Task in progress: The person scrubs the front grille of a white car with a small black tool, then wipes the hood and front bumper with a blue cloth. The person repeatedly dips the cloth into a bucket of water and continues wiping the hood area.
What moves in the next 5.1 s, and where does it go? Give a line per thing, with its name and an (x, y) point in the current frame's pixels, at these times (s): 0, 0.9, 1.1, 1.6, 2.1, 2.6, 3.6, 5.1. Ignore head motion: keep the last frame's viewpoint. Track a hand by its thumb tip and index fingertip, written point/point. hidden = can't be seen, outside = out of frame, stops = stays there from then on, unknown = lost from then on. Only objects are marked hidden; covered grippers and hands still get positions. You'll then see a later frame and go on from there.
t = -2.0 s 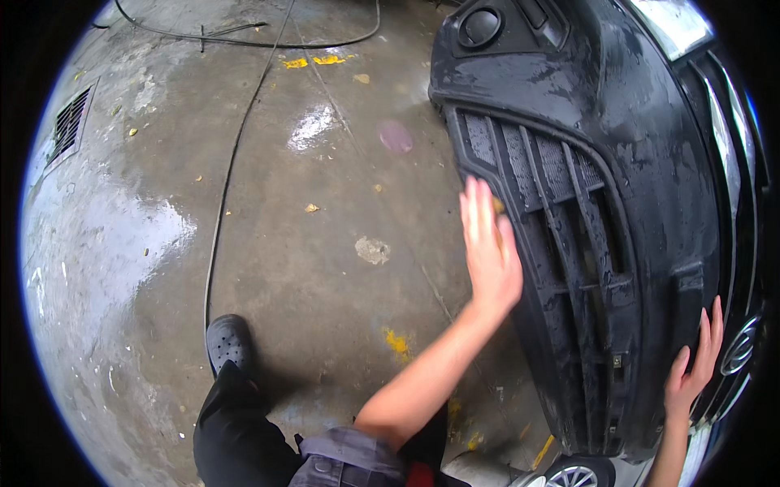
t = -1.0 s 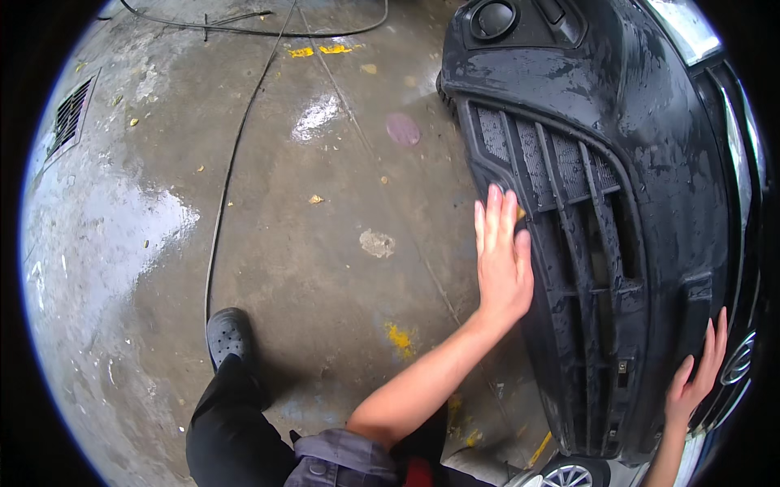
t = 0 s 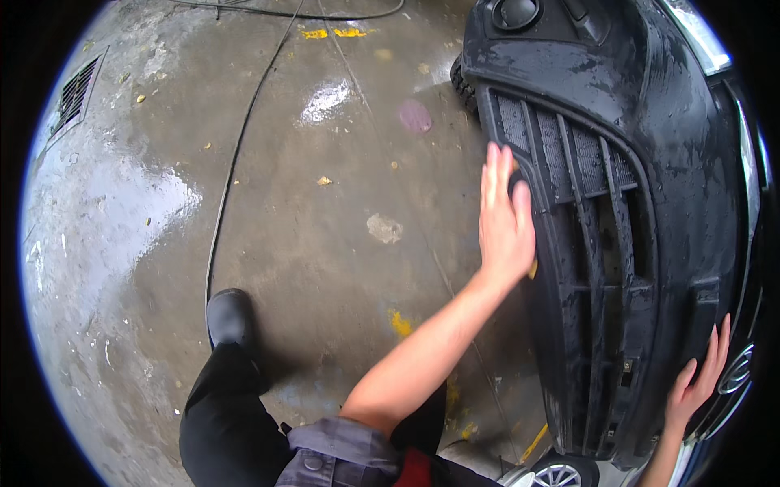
black sanding pad with yellow backing: (517, 174) (463, 210) (451, 198) (490, 212) (487, 193) (489, 180) (480, 164) (498, 189)
left hand: (524, 190)/(504, 153) (433, 180)/(453, 169) (436, 175)/(441, 170) (496, 175)/(473, 165) (500, 175)/(489, 185) (501, 158)/(503, 175) (504, 158)/(500, 165) (512, 167)/(506, 177)

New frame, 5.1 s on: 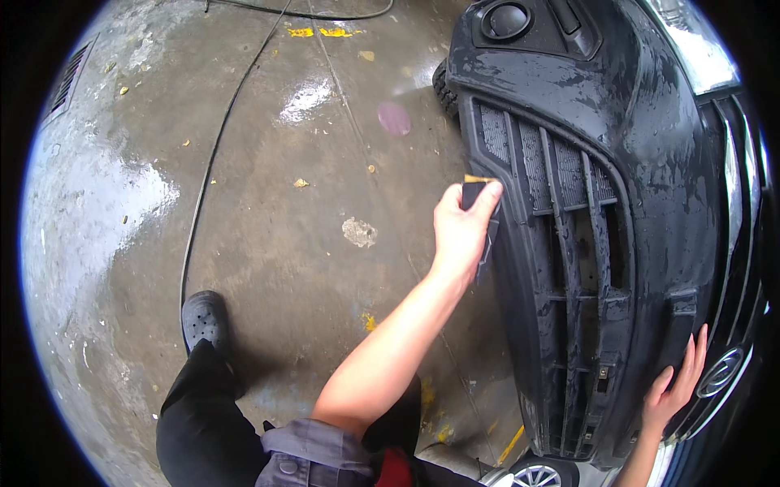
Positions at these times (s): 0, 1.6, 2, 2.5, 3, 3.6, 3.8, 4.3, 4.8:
black sanding pad with yellow backing: (474, 197) (464, 181) (467, 177) (470, 181) (477, 211) (480, 243) (478, 221) (462, 213) (459, 198)
left hand: (490, 175)/(482, 185) (488, 170)/(478, 174) (488, 164)/(480, 170) (492, 171)/(483, 175) (499, 211)/(479, 163) (493, 243)/(492, 195) (498, 229)/(489, 173) (473, 194)/(468, 190) (479, 185)/(473, 193)

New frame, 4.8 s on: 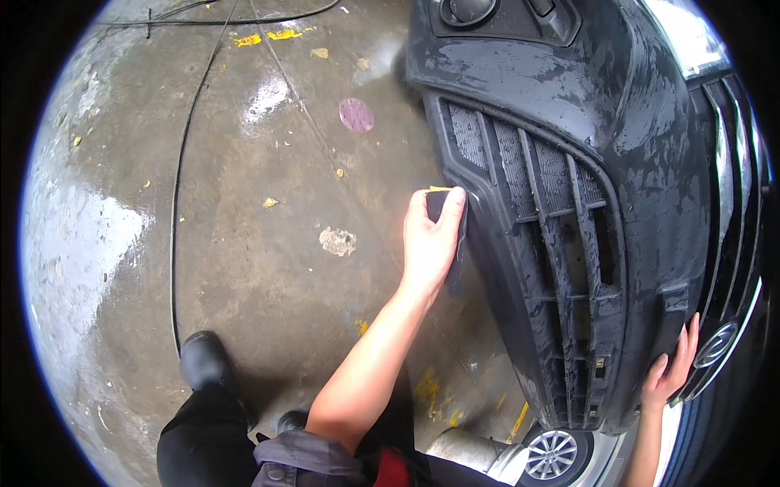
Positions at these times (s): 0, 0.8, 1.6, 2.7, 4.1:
black sanding pad with yellow backing: (439, 208) (448, 201) (454, 209) (448, 207) (458, 205)
left hand: (459, 194)/(453, 200) (469, 180)/(463, 192) (473, 188)/(462, 198) (470, 182)/(459, 192) (479, 186)/(464, 199)

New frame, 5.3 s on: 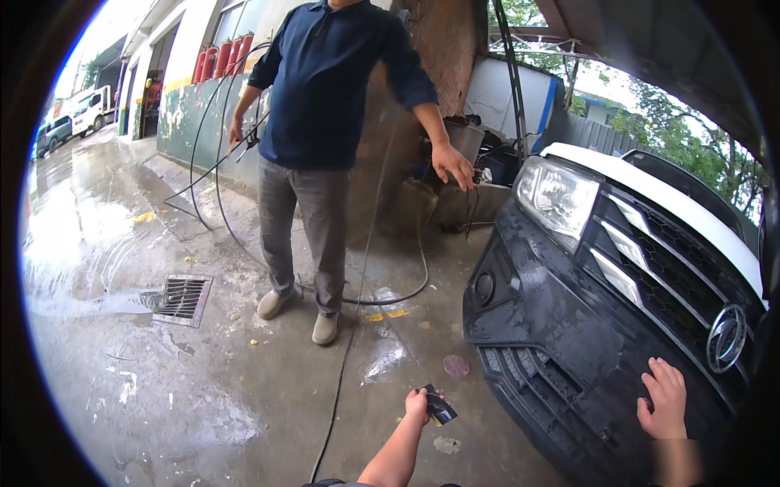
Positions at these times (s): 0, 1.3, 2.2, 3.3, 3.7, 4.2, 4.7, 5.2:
black sanding pad with yellow backing: (438, 405) (456, 405) (488, 396) (483, 393) (482, 393) (479, 386) (481, 388) (476, 383)
left hand: (426, 389)/(427, 387) (451, 404)/(449, 390) (491, 384)/(492, 389) (488, 378)/(494, 386) (485, 378)/(492, 385) stops
right hand: (644, 403)/(648, 379) (646, 401)/(647, 376) (653, 395)/(655, 370) (661, 392)/(663, 367) stops

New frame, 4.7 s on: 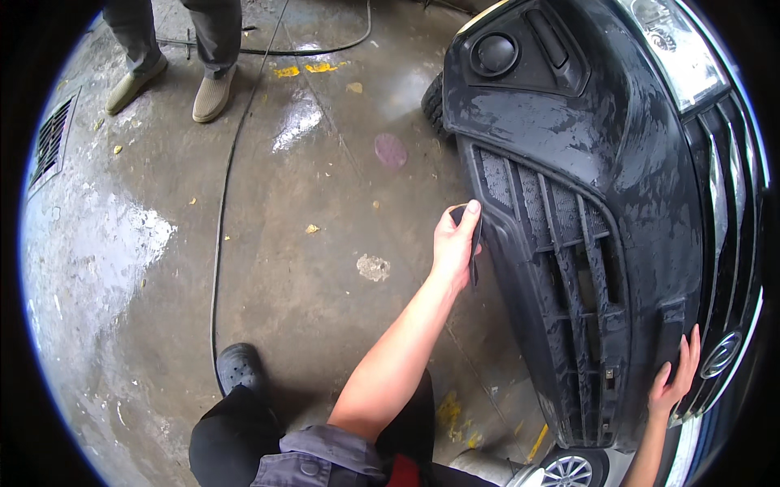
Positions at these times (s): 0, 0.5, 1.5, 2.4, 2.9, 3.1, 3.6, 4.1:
black sanding pad with yellow backing: (459, 218) (452, 207) (473, 232) (465, 221) (482, 248) (468, 220) (463, 216) (481, 241)
left hand: (475, 201)/(474, 211) (473, 199)/(472, 205) (493, 218)/(485, 225) (492, 213)/(481, 217) (498, 230)/(487, 237) (490, 208)/(480, 214) (490, 209)/(479, 215) (501, 228)/(487, 234)

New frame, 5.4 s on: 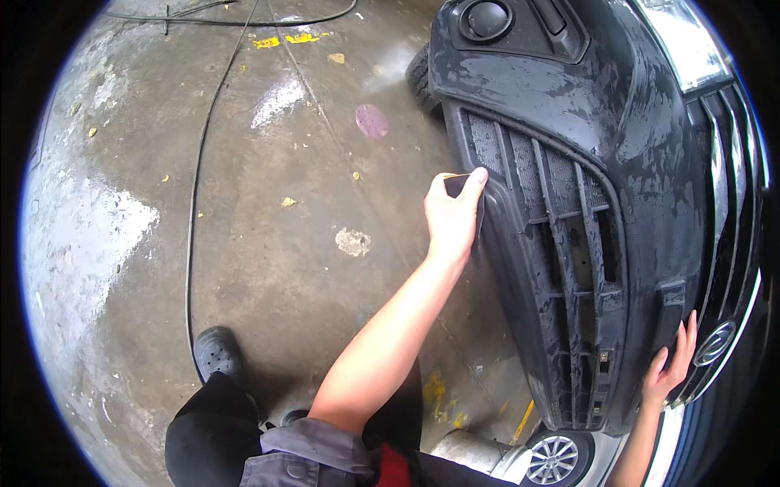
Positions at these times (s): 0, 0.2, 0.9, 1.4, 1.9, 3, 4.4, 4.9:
black sanding pad with yellow backing: (456, 187) (468, 204) (451, 184) (461, 200) (473, 217) (457, 199) (459, 208) (462, 205)
left hand: (486, 178)/(472, 190) (493, 191)/(477, 199) (482, 175)/(469, 184) (488, 184)/(475, 196) (495, 197)/(478, 204) (483, 185)/(458, 195) (470, 194)/(465, 201) (470, 185)/(462, 189)

